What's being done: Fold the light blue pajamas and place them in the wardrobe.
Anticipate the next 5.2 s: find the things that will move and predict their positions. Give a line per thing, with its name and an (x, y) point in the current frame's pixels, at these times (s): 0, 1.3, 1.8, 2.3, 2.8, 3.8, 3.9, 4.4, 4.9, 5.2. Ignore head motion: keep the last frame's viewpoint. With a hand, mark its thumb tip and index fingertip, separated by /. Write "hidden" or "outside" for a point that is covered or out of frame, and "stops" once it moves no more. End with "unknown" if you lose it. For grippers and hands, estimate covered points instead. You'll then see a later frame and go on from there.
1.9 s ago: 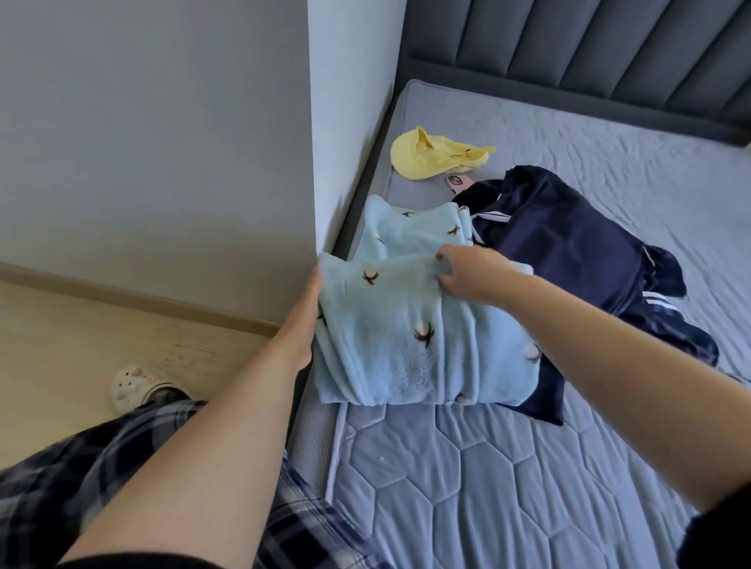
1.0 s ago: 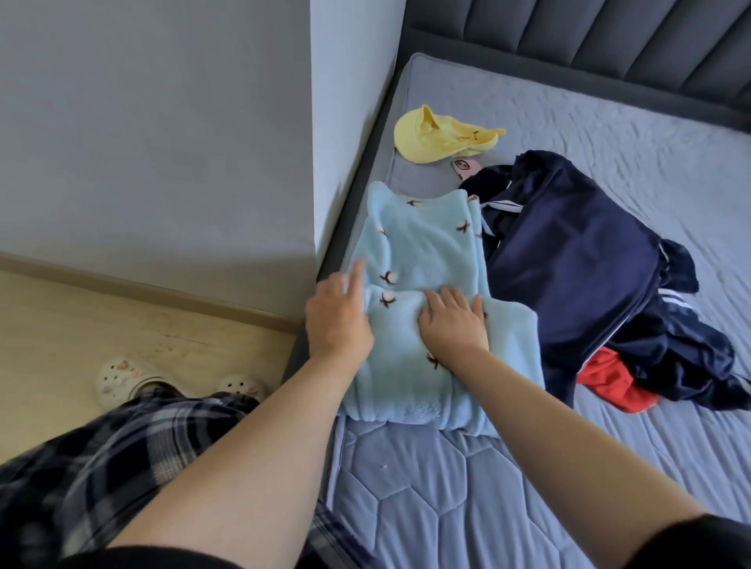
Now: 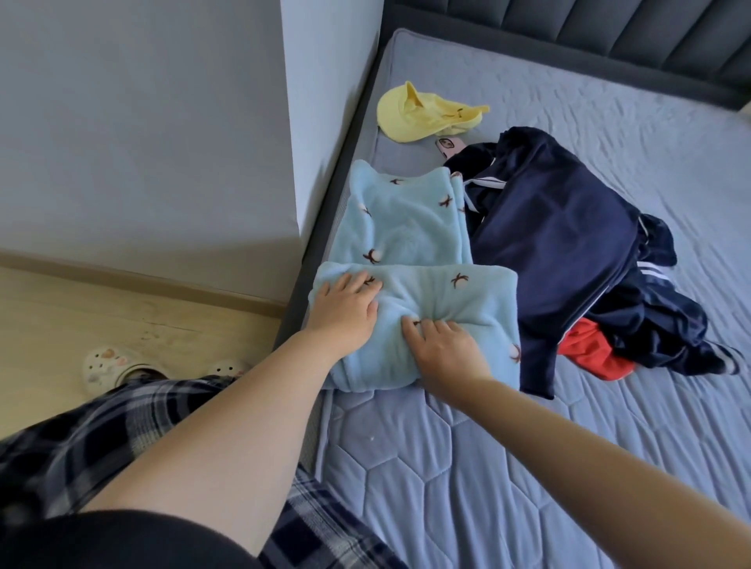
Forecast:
light blue fleece pajamas: (411, 287) (419, 333) (404, 325) (415, 329) (414, 329) (410, 324) (408, 324) (409, 312) (412, 312) (407, 306)
left hand: (374, 296)/(381, 275) (378, 289)/(347, 269) (330, 277)/(322, 251) (382, 296)/(379, 308) (355, 301)/(360, 308) (350, 299)/(357, 305) (352, 299)/(357, 304) (430, 362)/(421, 279) (403, 349)/(407, 272) (390, 328)/(391, 260)
right hand: (429, 376)/(418, 325) (431, 251)/(423, 247) (434, 263)/(434, 272) (450, 273)/(476, 255) (480, 289)/(480, 292) (470, 290)/(492, 329) (457, 335)/(487, 351) (466, 309)/(495, 326) (471, 334)/(491, 353) (482, 346)/(499, 351)

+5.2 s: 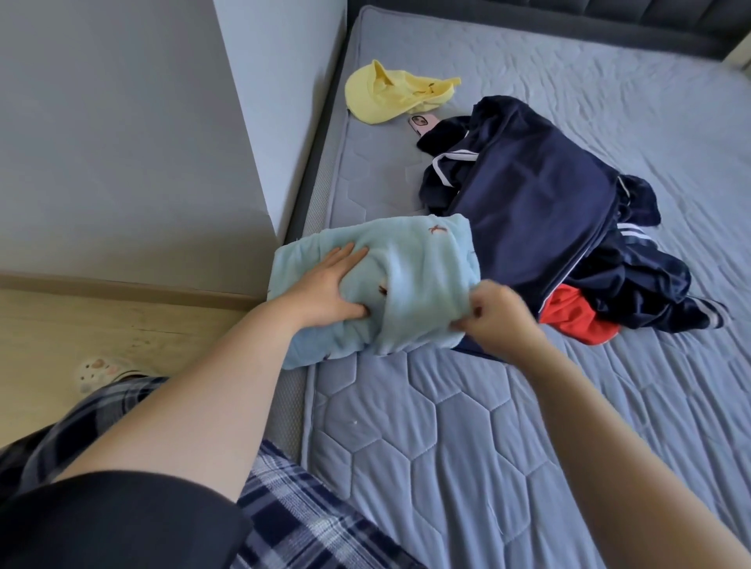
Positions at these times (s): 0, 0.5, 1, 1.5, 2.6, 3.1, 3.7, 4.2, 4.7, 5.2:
light blue fleece pajamas: (381, 287) (388, 280) (386, 295) (394, 300) (364, 152) (394, 211) (403, 186) (348, 318) (346, 321) (339, 328)
left hand: (367, 311)/(363, 243) (358, 293)/(353, 234) (356, 259)/(363, 248) (365, 282)/(347, 251) (287, 234)/(303, 236) (316, 238)/(345, 254) (343, 243)/(364, 251) (252, 266)/(243, 286) (231, 269)/(251, 275) (257, 273)/(243, 215)
right hand: (459, 320)/(476, 324) (478, 301)/(482, 298) (419, 252)/(412, 238) (367, 236)/(366, 213) (372, 86)/(380, 35) (393, 121)/(405, 134) (322, 133)/(327, 104) (332, 240)/(323, 234) (357, 305)/(365, 310) (367, 280)/(357, 313)

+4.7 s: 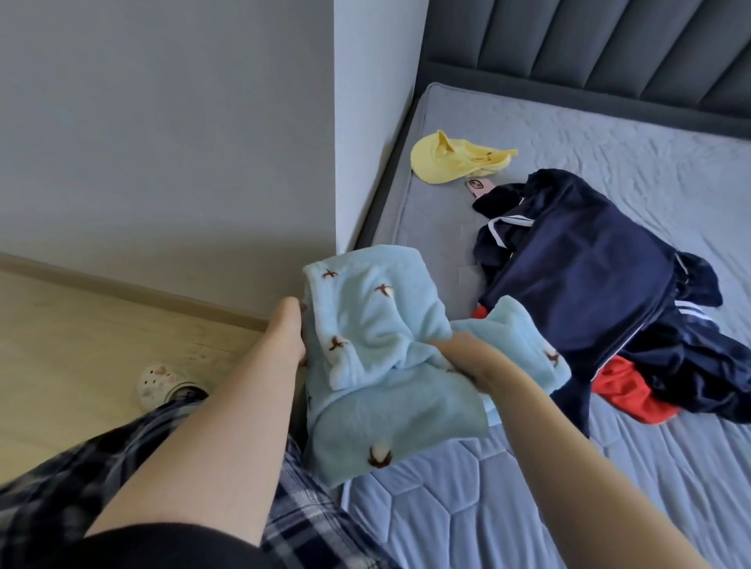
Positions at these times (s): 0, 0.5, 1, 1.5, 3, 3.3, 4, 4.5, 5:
light blue fleece pajamas: (399, 364) (392, 370) (402, 380) (417, 378) (409, 379) (409, 376) (402, 382) (399, 375) (397, 371)
left hand: (303, 303)/(320, 311) (324, 309)/(320, 258) (370, 330)/(394, 318) (428, 361)/(432, 314) (391, 301)/(398, 313) (395, 328)/(390, 307) (400, 300)/(400, 307) (380, 300)/(370, 322) (392, 302)/(392, 300)
right hand: (411, 351)/(417, 356) (423, 328)/(410, 358) (443, 306)/(459, 309) (501, 292)/(516, 293) (430, 322)/(412, 324) (445, 348)/(463, 318) (422, 348)/(407, 343) (439, 383)/(436, 357) (398, 401)/(379, 407)

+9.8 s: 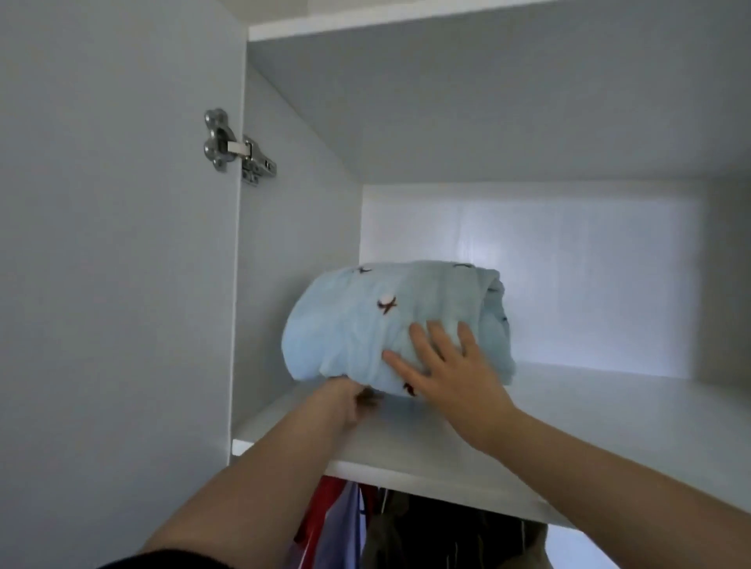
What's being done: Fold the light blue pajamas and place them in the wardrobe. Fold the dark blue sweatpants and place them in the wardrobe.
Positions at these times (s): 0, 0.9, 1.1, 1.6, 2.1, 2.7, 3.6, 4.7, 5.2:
light blue fleece pajamas: (393, 325) (369, 386) (366, 379) (354, 390) hidden hidden hidden hidden hidden
left hand: (379, 372)/(387, 372) (373, 357)/(358, 348) (374, 354)/(358, 346) (598, 437)/(596, 378) unknown
right hand: (428, 388)/(400, 352) (386, 367)/(392, 347) (392, 364)/(397, 344) (665, 436)/(671, 401) unknown

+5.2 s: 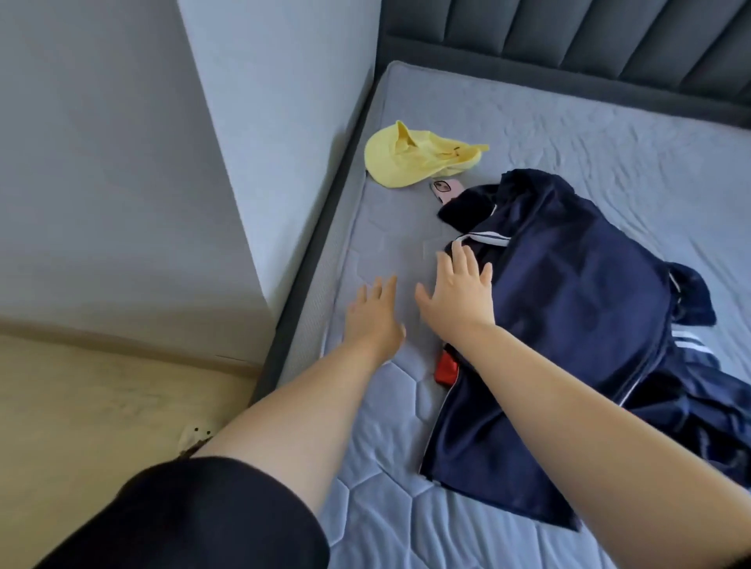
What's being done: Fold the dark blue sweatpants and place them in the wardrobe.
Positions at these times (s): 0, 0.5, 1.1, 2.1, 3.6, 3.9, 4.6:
dark blue sweatpants with white stripes: (702, 405) (702, 405) (482, 285) hidden hidden hidden hidden
navy track jacket: (581, 299) (581, 299) (623, 319) (658, 383) (675, 424) stops
left hand: (401, 323)/(390, 272) (416, 320)/(400, 271) (413, 314)/(407, 282) (387, 431)/(387, 384) (309, 414)/(316, 415) (286, 360)/(300, 361) (299, 402)/(304, 398)
right hand: (422, 283)/(443, 251) (449, 238)/(471, 198) (490, 298)/(491, 297) (493, 362)/(502, 325) (401, 411)/(429, 399) (368, 396)/(359, 381) (354, 379)/(372, 391)

